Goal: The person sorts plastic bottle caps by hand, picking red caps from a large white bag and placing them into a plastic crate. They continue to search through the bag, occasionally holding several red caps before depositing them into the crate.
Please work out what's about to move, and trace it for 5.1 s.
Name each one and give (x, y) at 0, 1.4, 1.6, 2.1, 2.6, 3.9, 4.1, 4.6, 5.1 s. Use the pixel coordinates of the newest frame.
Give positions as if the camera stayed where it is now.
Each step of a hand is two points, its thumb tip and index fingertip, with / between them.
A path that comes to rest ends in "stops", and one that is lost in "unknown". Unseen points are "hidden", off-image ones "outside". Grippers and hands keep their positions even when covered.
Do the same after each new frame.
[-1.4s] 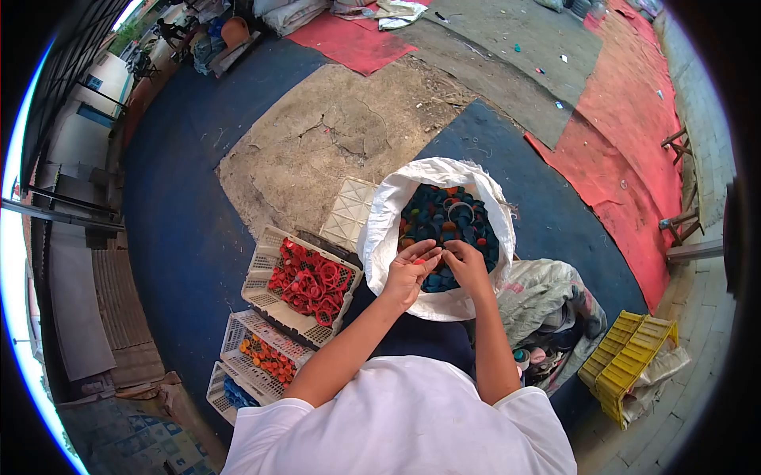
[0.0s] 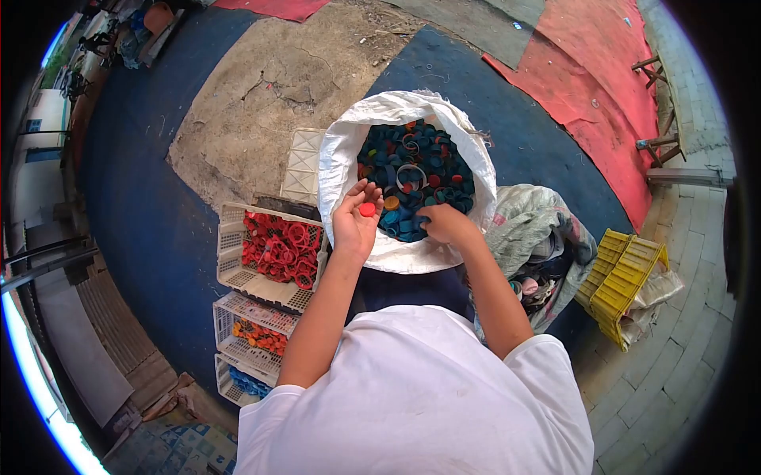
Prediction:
handful of red bottle caps: (367, 210) (372, 220) (367, 219) (372, 224) (374, 224) (361, 230) (361, 230) (365, 233) (369, 236)
left hand: (361, 194)/(364, 181) (350, 195)/(365, 185) (343, 197)/(359, 183) (349, 202)/(368, 185) (353, 201)/(373, 185) (339, 206)/(355, 195) (340, 206)/(357, 196) (343, 209)/(361, 197) (347, 212)/(365, 200)
right hand: (426, 227)/(419, 217) (389, 233)/(387, 225) (428, 186)/(434, 180) (436, 193)/(440, 191) (431, 183)/(431, 177) (420, 149)/(430, 151) (421, 147)/(429, 150) (421, 152)/(425, 150) (412, 167)/(424, 155)

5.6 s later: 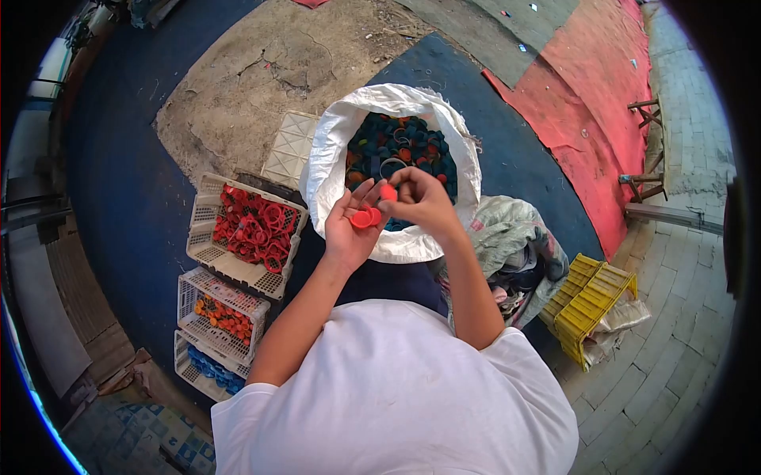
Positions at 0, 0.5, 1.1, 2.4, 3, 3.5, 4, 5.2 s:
handful of red bottle caps: (365, 218) (350, 232) (345, 239) (347, 245) (345, 247) (342, 245) (349, 240) (345, 239)
left hand: (347, 193)/(368, 181) (326, 206)/(341, 194) (321, 213)/(336, 201) (323, 218)/(339, 208) (323, 221)/(338, 211) (320, 223)/(336, 212) (328, 215)/(346, 203) (321, 214)/(330, 208)
right hand: (385, 206)/(392, 189) (417, 145)/(421, 145) (383, 213)/(381, 178) (380, 217)/(369, 184) (390, 142)/(393, 134) (370, 135)/(377, 131) (384, 131)/(393, 127) (394, 183)/(391, 172)

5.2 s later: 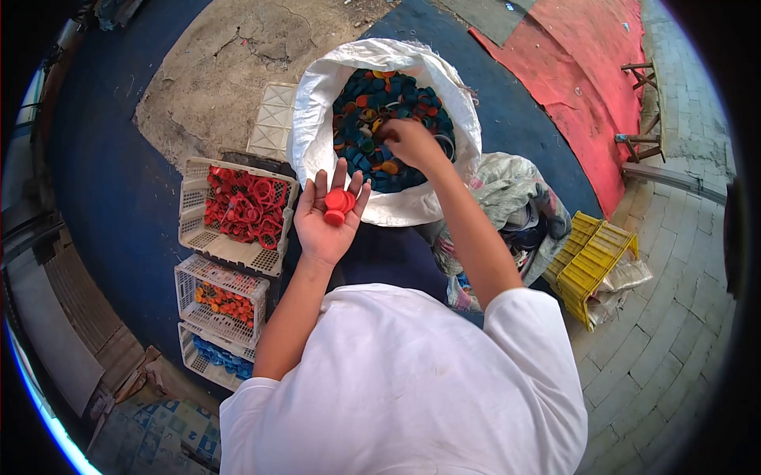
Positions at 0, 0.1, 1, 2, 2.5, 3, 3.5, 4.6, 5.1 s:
handful of red bottle caps: (338, 205) (338, 206) (340, 206) (355, 193) (342, 218) (339, 219) (346, 209) (373, 171) (340, 188)
left hand: (309, 182)/(318, 174) (308, 183)/(318, 173) (311, 181)/(323, 171) (325, 171)/(342, 165) (317, 192)/(332, 186) (315, 196)/(331, 188) (320, 184)/(338, 176) (365, 143)/(370, 137) (317, 166)/(333, 152)
right hand: (385, 143)/(382, 131) (373, 161)/(364, 149) (380, 159)/(384, 145) (366, 198)/(367, 171) (394, 123)/(387, 117) (384, 116)/(380, 110) (383, 102)/(391, 101) (393, 166)/(392, 157) (415, 114)/(422, 97)

